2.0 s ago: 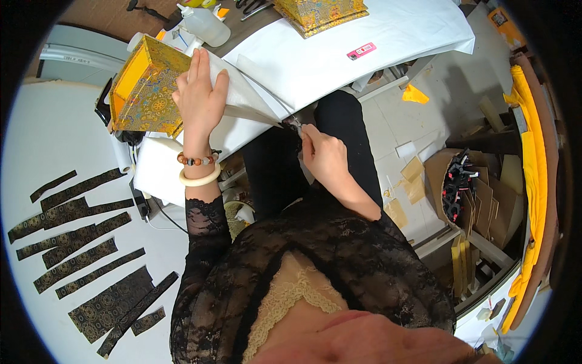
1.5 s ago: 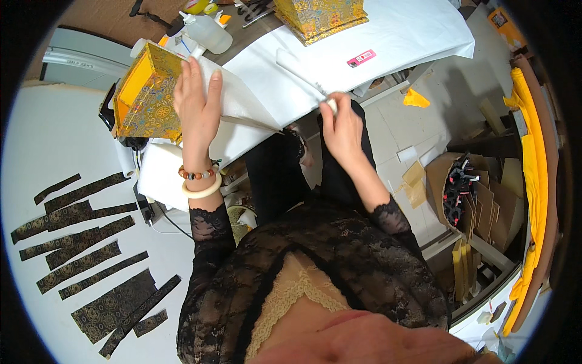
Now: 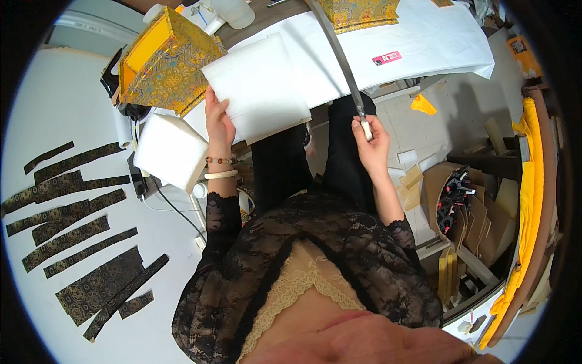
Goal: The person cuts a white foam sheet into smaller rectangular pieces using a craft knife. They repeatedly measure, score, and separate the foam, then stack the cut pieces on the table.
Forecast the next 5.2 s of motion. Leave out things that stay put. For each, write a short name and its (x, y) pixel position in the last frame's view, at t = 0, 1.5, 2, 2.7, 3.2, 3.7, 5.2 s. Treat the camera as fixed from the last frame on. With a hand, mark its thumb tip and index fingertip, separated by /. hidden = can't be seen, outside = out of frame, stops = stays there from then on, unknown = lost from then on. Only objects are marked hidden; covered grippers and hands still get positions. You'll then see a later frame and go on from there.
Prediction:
white foam wedge with cardboard backing: (258, 89) (264, 91) (256, 93) (281, 82) (291, 81) (280, 83) (275, 86)
long knife with white handle: (345, 66) (276, 39) stops
left hand: (227, 102)/(217, 78) (257, 119)/(212, 92) (251, 126)/(197, 92) (232, 83)/(239, 68) (266, 108)/(236, 73) (267, 139)/(223, 83) (253, 75)/(234, 72)
right hand: (355, 120)/(357, 119) (302, 116)/(311, 89) (317, 103)/(319, 83) (304, 64)/(310, 44) (324, 64)/(321, 41) (316, 96)/(320, 27) (273, 68)/(292, 39)

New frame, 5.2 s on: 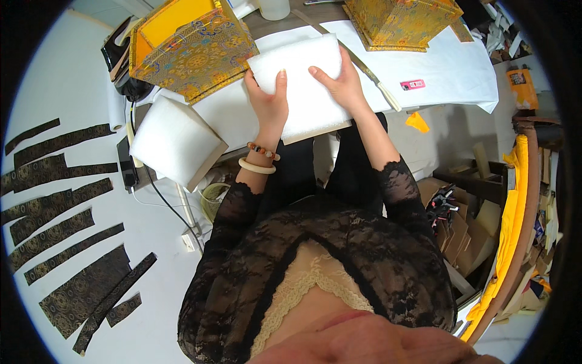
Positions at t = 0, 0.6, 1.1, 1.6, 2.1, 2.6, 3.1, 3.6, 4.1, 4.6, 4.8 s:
white foam wedge with cardboard backing: (303, 88) (302, 86) (302, 81) (310, 88) (293, 80) (210, 152) (150, 173) (140, 180) (232, 139) (288, 97) (298, 90)
black and copper cordless iron: (117, 53) (117, 53) (117, 53) (117, 53) (117, 53) (117, 53) (134, 46) (94, 30) (418, 6) (439, 60) (439, 56)
left hand: (283, 73)/(258, 64) (263, 111)/(238, 94) (290, 135)/(306, 107) (281, 108)/(280, 92) (214, 111)/(228, 84) (176, 184)/(187, 158) (139, 205)/(141, 190) (137, 205)/(107, 205) (246, 163)/(141, 130) (289, 121)/(275, 52) (298, 113)/(281, 46)
right hand: (307, 70)/(327, 43) (378, 87)/(377, 81) (343, 123)/(333, 105) (345, 96)/(347, 79) (327, 113)/(322, 99) (230, 177)/(200, 159) (130, 26)/(116, 40) unknown

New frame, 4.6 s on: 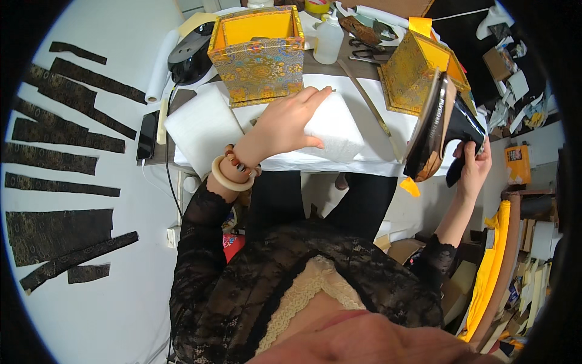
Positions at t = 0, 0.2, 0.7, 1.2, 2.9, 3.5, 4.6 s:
white foam wedge with cardboard backing: (327, 126) (333, 124) (306, 135) (218, 163) (335, 118) (320, 122) (354, 131)
black and copper cordless iron: (443, 126) (444, 122) (420, 49) (164, 33) (192, 35) stops
left hand: (321, 145)/(329, 89) (328, 142)/(332, 86) (289, 163)/(266, 89) (187, 185)/(191, 160) (279, 116)/(302, 107) (255, 104)/(286, 89) (308, 146)/(312, 116)
right hand: (469, 140)/(471, 130) (466, 136)/(472, 124) (451, 70)/(460, 59) (176, 13)/(162, 7) (350, 134)/(360, 75) (338, 140)/(345, 71) (393, 107)/(370, 73)

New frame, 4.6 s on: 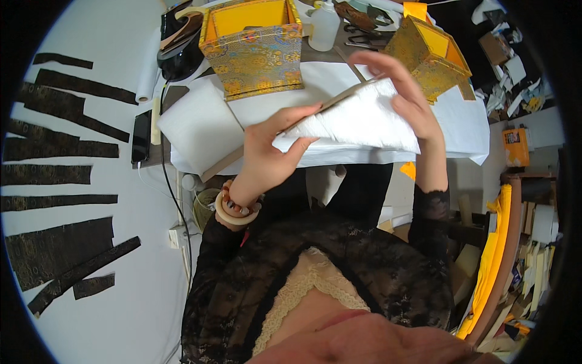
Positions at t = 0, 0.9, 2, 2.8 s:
white foam wedge with cardboard backing: (359, 120) (330, 114) (337, 112) (331, 113)
left hand: (311, 138)/(314, 106) (301, 100)/(301, 92) (315, 130)/(315, 87) (314, 145)/(329, 84)
right hand: (399, 95)/(371, 59) (345, 85)/(337, 82) (349, 141)/(351, 84) (347, 140)/(329, 76)

